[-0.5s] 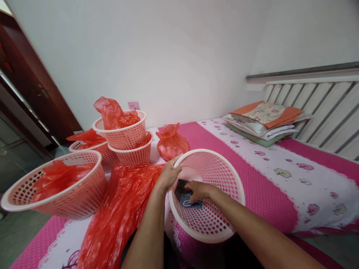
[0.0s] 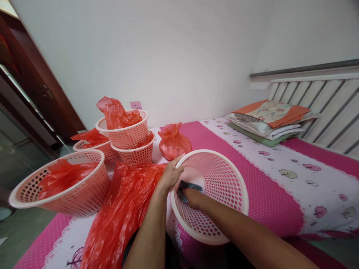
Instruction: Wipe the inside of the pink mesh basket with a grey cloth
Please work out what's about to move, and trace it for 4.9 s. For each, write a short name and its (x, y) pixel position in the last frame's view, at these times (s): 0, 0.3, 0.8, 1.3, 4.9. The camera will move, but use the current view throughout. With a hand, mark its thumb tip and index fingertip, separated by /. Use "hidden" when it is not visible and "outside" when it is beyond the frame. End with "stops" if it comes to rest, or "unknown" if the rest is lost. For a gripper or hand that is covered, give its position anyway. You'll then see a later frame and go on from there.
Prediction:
grey cloth: (187, 190) (189, 195) (193, 208) (196, 216) (192, 200)

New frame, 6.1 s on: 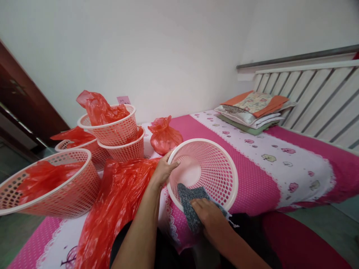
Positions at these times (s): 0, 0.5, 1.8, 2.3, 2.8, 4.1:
grey cloth: (192, 205) (190, 197) (188, 174) (187, 179) (186, 185) (195, 206)
left hand: (181, 162)/(180, 152) (179, 169)/(184, 152) (180, 167)/(184, 152) (181, 167)/(184, 153) (179, 167)/(183, 153) (180, 164)/(181, 153)
right hand: (201, 217)/(187, 205) (197, 207)/(186, 198) (178, 182)/(180, 179) unknown

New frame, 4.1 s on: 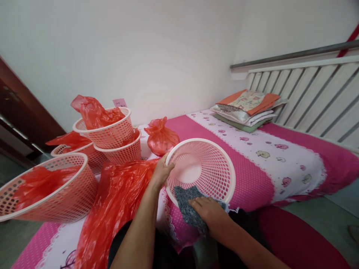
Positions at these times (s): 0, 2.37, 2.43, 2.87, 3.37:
grey cloth: (191, 205) (180, 184) (179, 184) (179, 191) (177, 197)
right hand: (199, 220)/(187, 204) (172, 182)/(172, 182) (173, 184)/(172, 182) (174, 188)/(172, 187) (180, 207)/(173, 199)

